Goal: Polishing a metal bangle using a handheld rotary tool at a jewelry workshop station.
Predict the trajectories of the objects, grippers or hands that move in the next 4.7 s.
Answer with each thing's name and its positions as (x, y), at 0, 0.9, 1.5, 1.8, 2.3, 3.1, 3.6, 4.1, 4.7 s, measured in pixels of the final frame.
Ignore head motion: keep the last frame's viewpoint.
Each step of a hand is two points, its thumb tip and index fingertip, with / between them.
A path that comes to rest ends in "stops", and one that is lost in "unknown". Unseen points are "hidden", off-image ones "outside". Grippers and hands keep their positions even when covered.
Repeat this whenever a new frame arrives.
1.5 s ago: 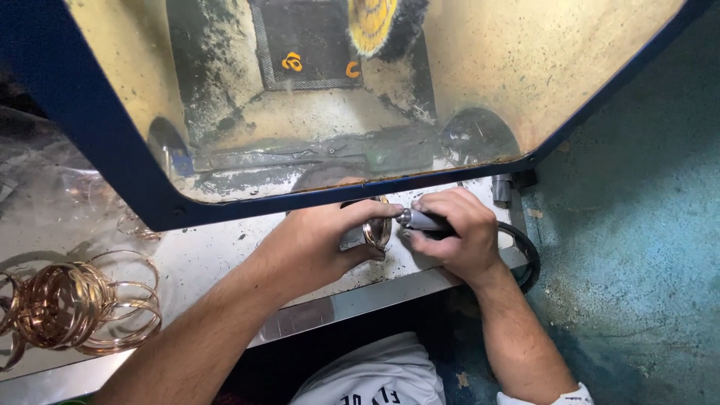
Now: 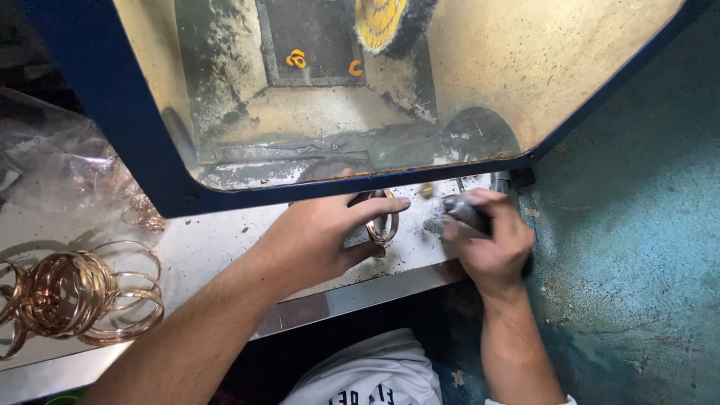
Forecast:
rose-gold metal bangle: (381, 218) (391, 217) (393, 233) (414, 233) (436, 243) (430, 239) (418, 247) (412, 237) (369, 224)
handheld rotary tool: (467, 214) (438, 237) (436, 241) (467, 244) (482, 242) (482, 240) (481, 244) (462, 252) (444, 237)
left hand: (378, 256)/(403, 206) (353, 231)/(413, 201) (368, 226)/(404, 198) (381, 240)/(412, 190) (409, 264)/(416, 251) (399, 296)/(404, 215) (387, 280)/(391, 224) (370, 255)/(380, 232) (355, 216)/(370, 208)
right hand: (443, 223)/(472, 198) (403, 244)/(414, 227) (403, 253)/(413, 230) (423, 244)/(431, 231) (453, 249)/(451, 235) (452, 245)/(460, 234) (447, 242)/(454, 228) (421, 250)/(431, 236) (426, 240)/(445, 222)

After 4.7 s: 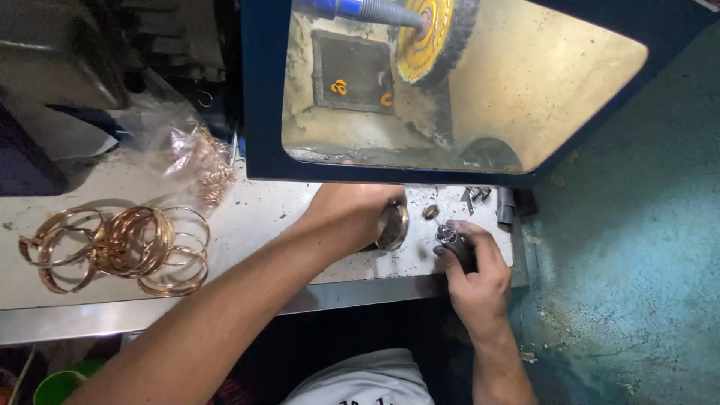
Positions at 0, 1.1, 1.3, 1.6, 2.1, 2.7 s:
rose-gold metal bangle: (391, 225) (399, 221) (398, 222) (396, 221) (400, 225) (394, 241)
handheld rotary tool: (456, 244) (432, 236) (433, 236) (432, 235) (465, 165) (471, 165)
left hand: (380, 216)/(394, 211) (394, 204)/(387, 200) (391, 203)/(384, 201) (392, 204)/(385, 200) (394, 217)/(402, 208) (407, 238)/(404, 227)
right hand: (439, 246)/(458, 231) (413, 236)/(426, 221) (412, 239)/(427, 223) (412, 239)/(425, 224) (447, 166)/(467, 158) (464, 163)/(471, 150)

